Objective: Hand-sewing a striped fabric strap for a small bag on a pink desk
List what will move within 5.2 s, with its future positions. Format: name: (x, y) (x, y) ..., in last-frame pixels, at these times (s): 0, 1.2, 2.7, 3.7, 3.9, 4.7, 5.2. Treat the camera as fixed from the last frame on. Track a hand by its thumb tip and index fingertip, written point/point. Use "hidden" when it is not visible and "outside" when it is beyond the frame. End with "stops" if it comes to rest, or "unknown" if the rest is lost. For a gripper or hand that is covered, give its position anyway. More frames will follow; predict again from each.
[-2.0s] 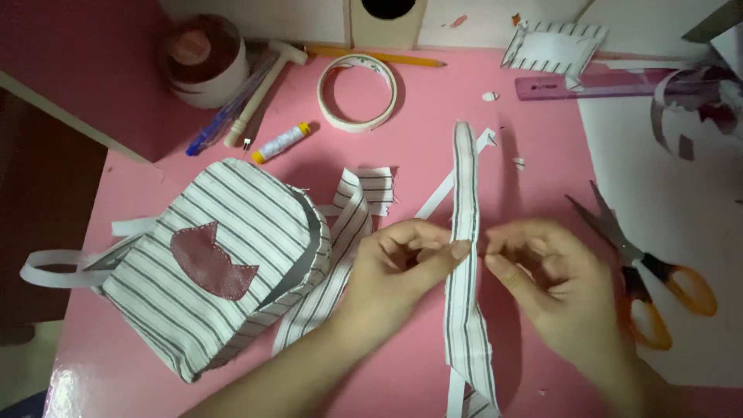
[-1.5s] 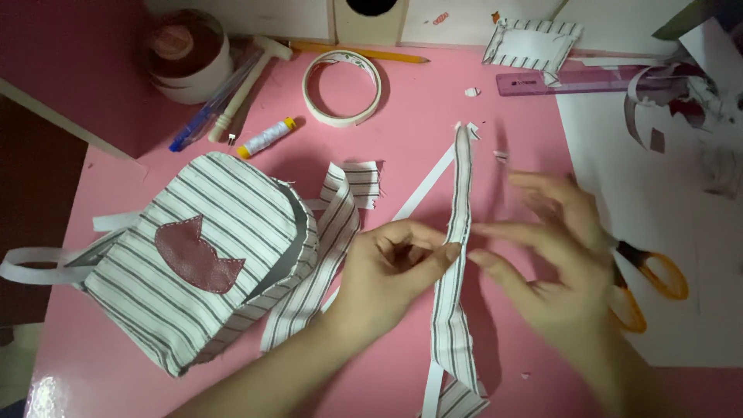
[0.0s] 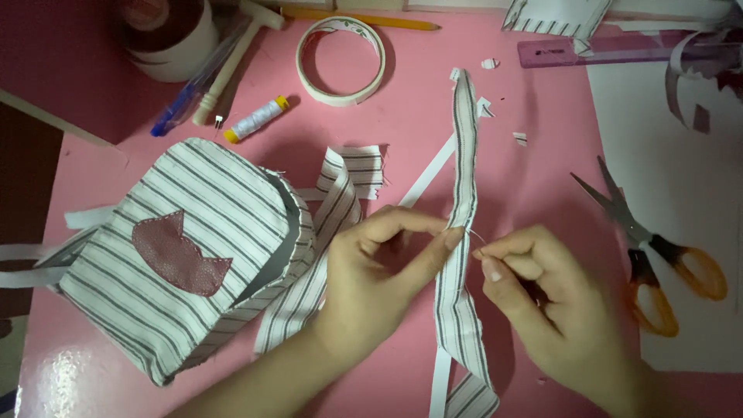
striped fabric strap with white insert: (454, 261) (463, 271) (472, 282) (470, 271) (475, 273) (480, 289) (480, 278)
sewing needle with white thread: (478, 252) hidden (614, 153) (539, 240) (543, 242) (548, 249) (552, 253)
left hand: (455, 237)/(452, 235) (465, 252)/(476, 243) (476, 260)/(469, 260) (471, 250)/(467, 246) (477, 254)/(478, 241) (489, 265)/(483, 251) (481, 258)/(478, 257)
right hand: (491, 272)/(485, 261) (500, 267)/(493, 263) (636, 163)/(628, 160) (482, 272)/(490, 259) (485, 264)/(490, 263) (490, 279)/(495, 263) (485, 267)/(483, 270)

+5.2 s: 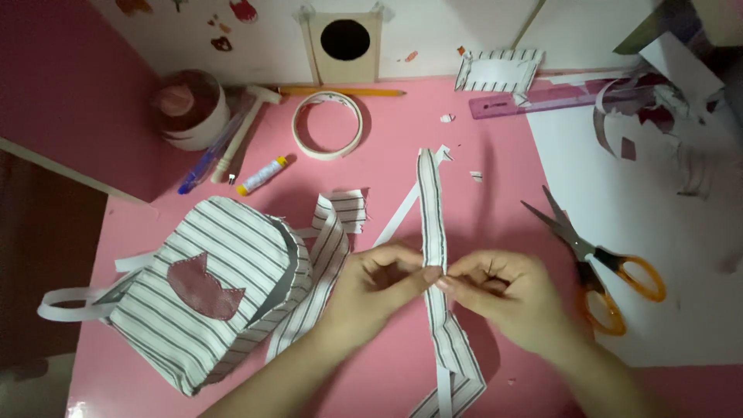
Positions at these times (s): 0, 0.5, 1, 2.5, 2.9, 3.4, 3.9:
right hand: (442, 282)/(441, 284) (451, 276)/(447, 272) (449, 274)/(447, 272) (448, 275)/(445, 275) (448, 278)/(443, 271) (452, 270)/(450, 268) (448, 278)/(455, 282)

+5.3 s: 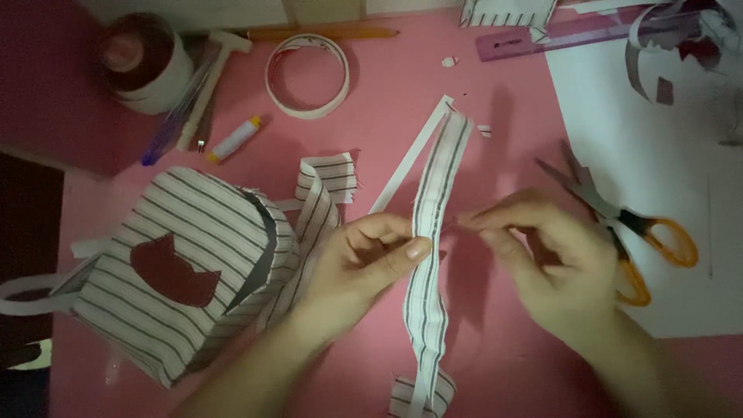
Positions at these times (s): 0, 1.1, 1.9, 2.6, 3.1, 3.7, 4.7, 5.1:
sewing needle with white thread: (462, 223) (456, 247) (471, 220) (485, 194) (589, 216) (432, 265) hidden hidden
left hand: (424, 245)/(426, 246) (432, 259)/(433, 254) (429, 249)/(421, 253) (423, 241)/(419, 247) (417, 235)/(410, 245) (417, 235)/(414, 234) (414, 246)/(418, 245) (419, 254)/(429, 244)
right hand: (485, 227)/(477, 226) (466, 242)/(460, 246) (452, 245)/(449, 243) (449, 235)/(459, 212) (698, 206)/(673, 220) (446, 268)/(443, 270) (449, 264)/(439, 257) (452, 255)/(453, 264)

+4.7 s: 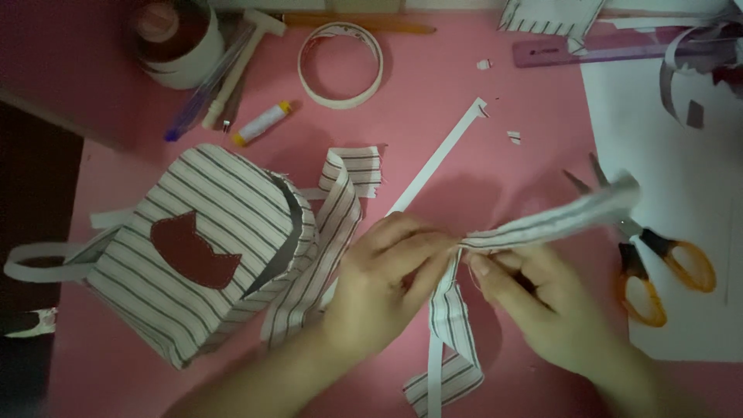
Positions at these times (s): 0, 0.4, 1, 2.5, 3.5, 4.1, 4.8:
striped fabric strap with white insert: (455, 261) (464, 260) (453, 255) (464, 276) (472, 265) (558, 269) (515, 263)
sewing needle with white thread: hidden hidden (502, 211) hidden hidden (641, 189) (608, 231)
left hand: (449, 246)/(453, 246) (455, 255)/(467, 246) (456, 241)/(454, 235) (468, 261)/(466, 252) (472, 256)/(464, 242) (483, 396)/(440, 374) (486, 302)/(516, 262)
right hand: (478, 268)/(466, 260) (481, 259)/(480, 268) (507, 232)/(512, 197) (673, 168)/(678, 194) (488, 247)/(488, 242) (588, 204)/(587, 205) (532, 246)/(531, 246)

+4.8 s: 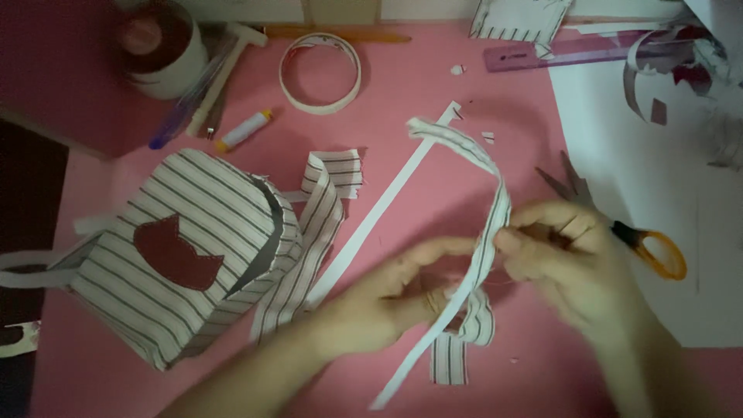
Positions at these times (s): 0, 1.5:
striped fabric strap with white insert: (484, 255) (491, 237)
sewing needle with white thread: (569, 222) (586, 196)
left hand: (455, 293)/(485, 254) (426, 413)/(393, 411)
right hand: (501, 240)/(500, 239) (515, 195)/(520, 201)

